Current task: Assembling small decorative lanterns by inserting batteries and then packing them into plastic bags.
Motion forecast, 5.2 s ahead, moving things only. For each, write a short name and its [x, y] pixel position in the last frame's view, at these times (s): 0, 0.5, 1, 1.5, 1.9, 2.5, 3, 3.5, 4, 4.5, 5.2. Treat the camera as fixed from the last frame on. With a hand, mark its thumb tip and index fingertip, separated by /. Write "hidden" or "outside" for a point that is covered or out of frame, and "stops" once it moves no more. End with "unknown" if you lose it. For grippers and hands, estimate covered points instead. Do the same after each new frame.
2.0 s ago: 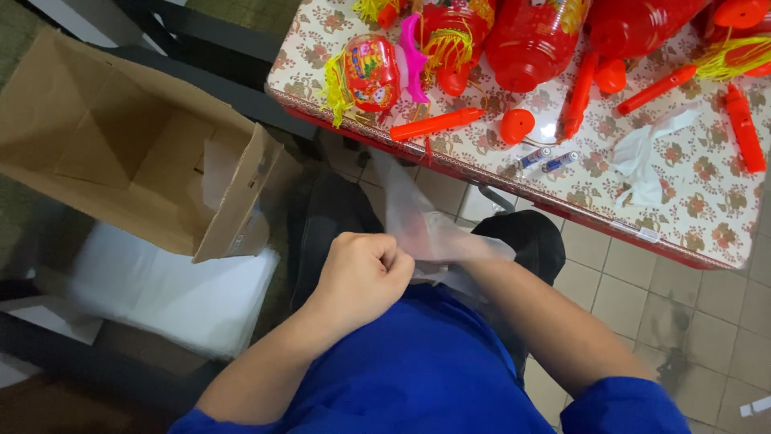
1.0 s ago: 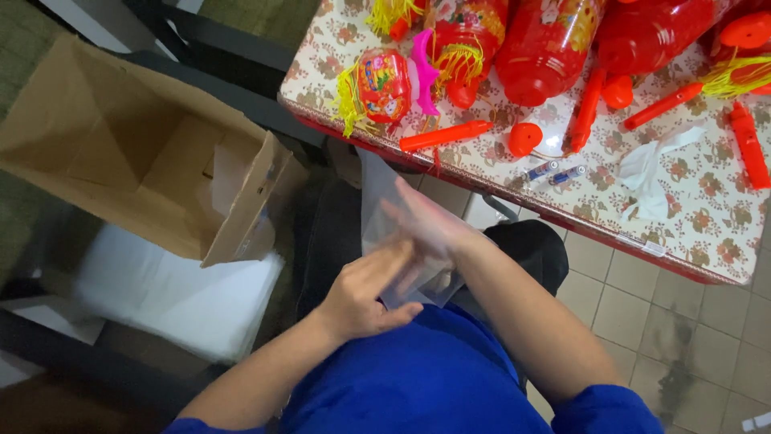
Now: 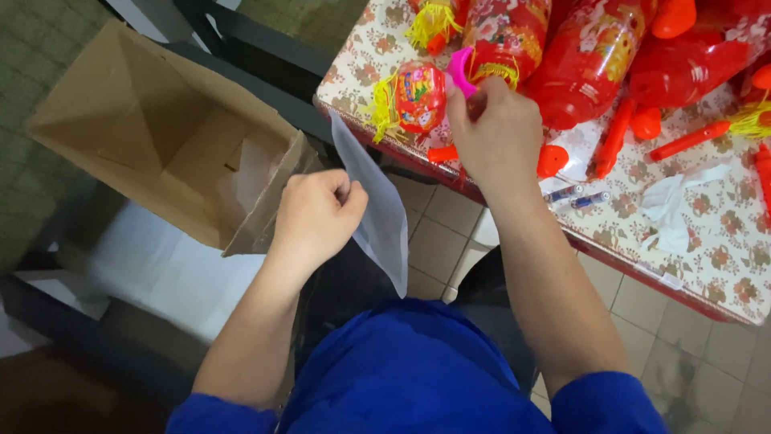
clear plastic bag: [376, 211] [399, 184] [433, 202] [418, 214] [429, 229] [446, 227] [445, 228] [430, 224] [392, 204] [406, 206] [496, 244]
small red lantern with pink top: [422, 96] [451, 84] [454, 134] [428, 162] [439, 165] [444, 171] [445, 171] [439, 176] [414, 202] [408, 208] [439, 225]
orange-red lantern handle: [443, 153] [455, 184] [481, 187] [482, 180] [483, 174] [491, 146] [486, 160] [454, 201] [443, 234] [434, 216] [466, 235]
left hand: [357, 184]/[341, 218] [382, 158]/[360, 185] [414, 166]/[422, 157] [406, 152]/[396, 181] [429, 155]/[418, 169] [422, 152]/[412, 172] [427, 163]/[415, 181] [419, 180]/[414, 200] [383, 196]/[386, 215] [360, 231]/[335, 201] [399, 191]/[398, 212]
right hand: [449, 89]/[471, 102] [497, 88]/[495, 107] [507, 122]/[509, 132] [453, 157]/[460, 157] [465, 160]/[448, 135] [479, 144]/[488, 115] [488, 120]/[487, 114] [434, 217]/[462, 181] [459, 247]/[472, 201] [474, 198]/[489, 166] [592, 246]/[606, 225]

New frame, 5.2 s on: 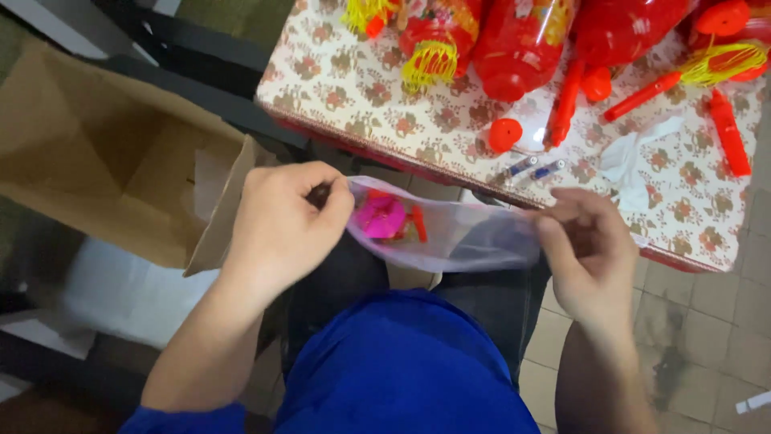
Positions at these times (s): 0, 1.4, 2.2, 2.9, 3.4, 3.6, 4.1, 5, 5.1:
clear plastic bag: [446, 229] [430, 122] [396, 115] [374, 151] [380, 207] [386, 189] [352, 155] [390, 151] [372, 161]
small red lantern with pink top: [385, 218] [395, 220] [366, 210] [357, 236] [376, 232] [389, 225] [361, 200] [409, 188] [384, 199]
orange-red lantern handle: [419, 223] [449, 226] [411, 201] [403, 230] [422, 213] [441, 219] [423, 183] [417, 121] [395, 131]
left hand: [336, 189]/[339, 211] [339, 179]/[344, 180] [243, 147]/[268, 150] [264, 186]/[250, 148] [244, 168]/[294, 175] [316, 196]/[319, 161] [240, 171]/[276, 185] [244, 247]/[293, 168] [296, 231]/[295, 158]
right hand: [544, 218]/[555, 195] [501, 173]/[487, 181] [502, 169]/[477, 173] [462, 202]/[459, 194] [527, 155]/[499, 185] [517, 131]/[493, 155] [495, 206]/[490, 112] [410, 199]/[413, 172] [405, 196]/[407, 173]

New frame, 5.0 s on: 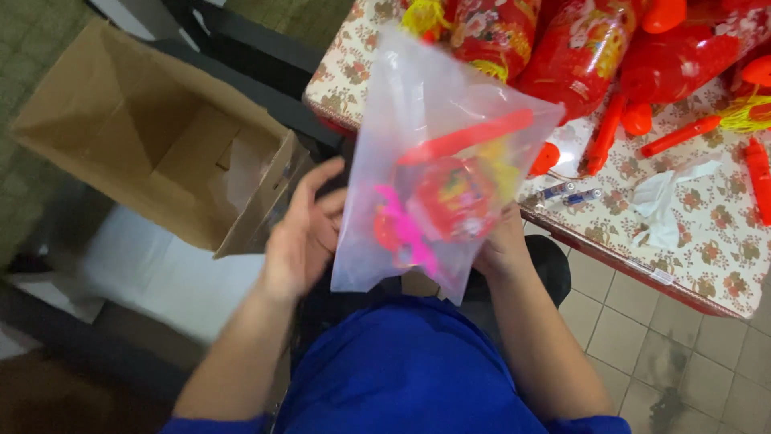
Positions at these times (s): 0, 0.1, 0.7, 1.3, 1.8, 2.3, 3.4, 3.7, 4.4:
clear plastic bag: [434, 163] [417, 172] [247, 169] [83, 130] [130, 152] [193, 172] [210, 169] [194, 164] [315, 139]
small red lantern with pink top: [448, 201] [425, 209] [284, 200] [105, 122] [156, 161] [210, 189] [228, 182] [211, 186] [280, 164]
orange-red lantern handle: [465, 137] [445, 145] [282, 134] [197, 130] [154, 129] [227, 156] [245, 147] [222, 146] hidden
left hand: [296, 240]/[343, 169] [343, 230]/[345, 160] [296, 249]/[235, 164] [121, 145]/[73, 111] [163, 184]/[120, 136] [225, 187]/[212, 159] [244, 172]/[232, 167] [229, 154]/[231, 139] [514, 107]/[522, 101]
right hand: [449, 211]/[453, 186] [444, 208]/[447, 186] [345, 209]/[369, 146] [430, 137]/[425, 116] [428, 130]/[424, 111] [412, 144]/[401, 142] [259, 161]/[295, 151] [295, 203]/[288, 186] [677, 200]/[707, 180]

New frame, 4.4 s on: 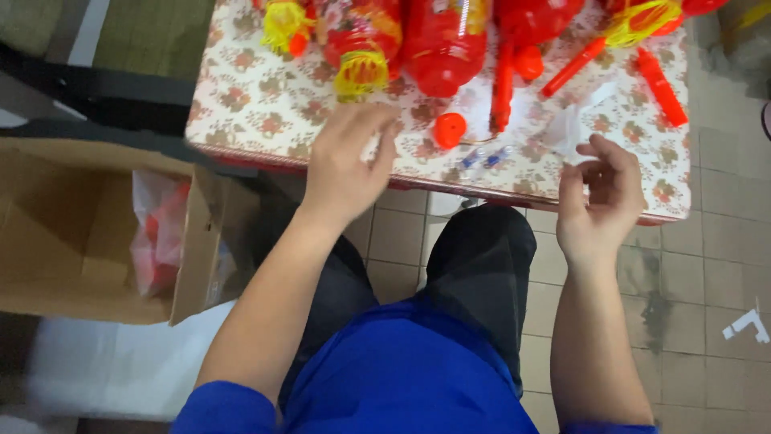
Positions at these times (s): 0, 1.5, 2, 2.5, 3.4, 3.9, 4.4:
small red lantern with pink top: [284, 12] [264, 59] [246, 127] [226, 195] [181, 144] [205, 108] [245, 116]
orange-red lantern handle: hidden [310, 56] [310, 56] [310, 56] [327, 144] [374, 160] [434, 185]
small orange-red handle cap: hidden hidden [273, 42] [273, 42] [305, 140] [350, 148] [408, 161]
left hand: [392, 127]/[398, 119] [294, 74]/[243, 44] [272, 146]/[227, 111] [220, 238]/[240, 154] [177, 192]/[176, 104] [185, 155]/[206, 73] [306, 196]/[324, 191]
right hand: [575, 166]/[593, 141] [589, 176]/[592, 161] [600, 179]/[604, 157] [371, 191]/[351, 174] [350, 153]/[338, 122] [391, 172]/[386, 145] [441, 196]/[438, 173]

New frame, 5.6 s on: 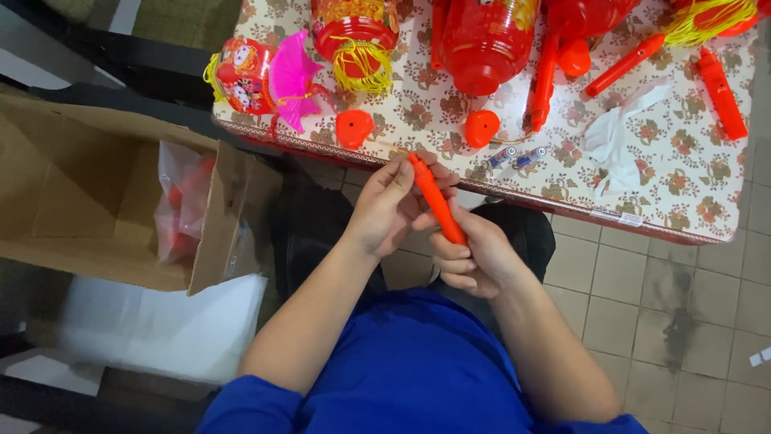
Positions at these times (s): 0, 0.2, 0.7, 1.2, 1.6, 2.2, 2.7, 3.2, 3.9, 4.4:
orange-red lantern handle: [437, 201] [431, 196] [432, 192] [436, 184] [438, 182] [454, 184] [474, 183] [481, 188] [500, 204] [511, 204]
small orange-red handle cap: [416, 160] [414, 158] [411, 158] [408, 155] [408, 153] [416, 148] [430, 130] stops
left hand: [409, 162]/[434, 155] [408, 160]/[430, 153] [414, 162]/[423, 150] [411, 159]/[421, 149] [410, 156]/[420, 146] [430, 149]/[426, 143] [433, 140]/[424, 137] [420, 136]/[417, 165] [477, 185]/[483, 175] [482, 174]/[491, 154]
right hand: [451, 195]/[425, 225] [449, 196]/[424, 220] [452, 196]/[436, 221] [449, 198]/[445, 189] [469, 186]/[448, 179] [454, 192]/[462, 178] [471, 191]/[480, 178] [477, 200]/[485, 184] [489, 215]/[501, 203] [502, 214]/[517, 204]

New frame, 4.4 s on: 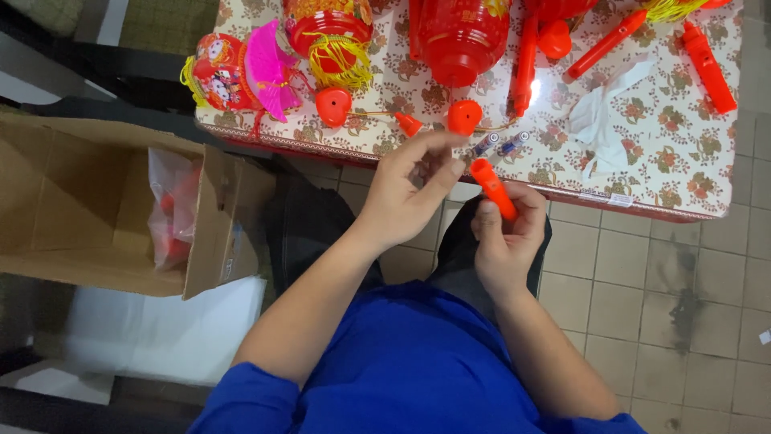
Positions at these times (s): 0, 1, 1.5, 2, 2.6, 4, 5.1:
orange-red lantern handle: [494, 190] [458, 192] [426, 191] [408, 214] [413, 209] [420, 186] [390, 200]
small orange-red handle cap: [408, 124] [408, 124] [408, 124] [408, 124] [408, 124] [394, 153] [367, 172]
blue AA battery: [484, 145] [448, 160] hidden hidden hidden hidden hidden
blue AA battery: [513, 143] [513, 143] [513, 143] [522, 137] [427, 209] [413, 165] hidden
left hand: [460, 161]/[469, 141] [457, 157]/[449, 125] [440, 207]/[442, 181] [409, 214]/[417, 194] [410, 214]/[419, 197] [399, 162]/[400, 138] [371, 178]/[364, 160]
right hand: [488, 202]/[503, 191] [453, 205]/[460, 186] [441, 212]/[438, 193] [512, 134]/[520, 128] [410, 226]/[424, 191] [416, 198]/[411, 184] [390, 222]/[389, 203]

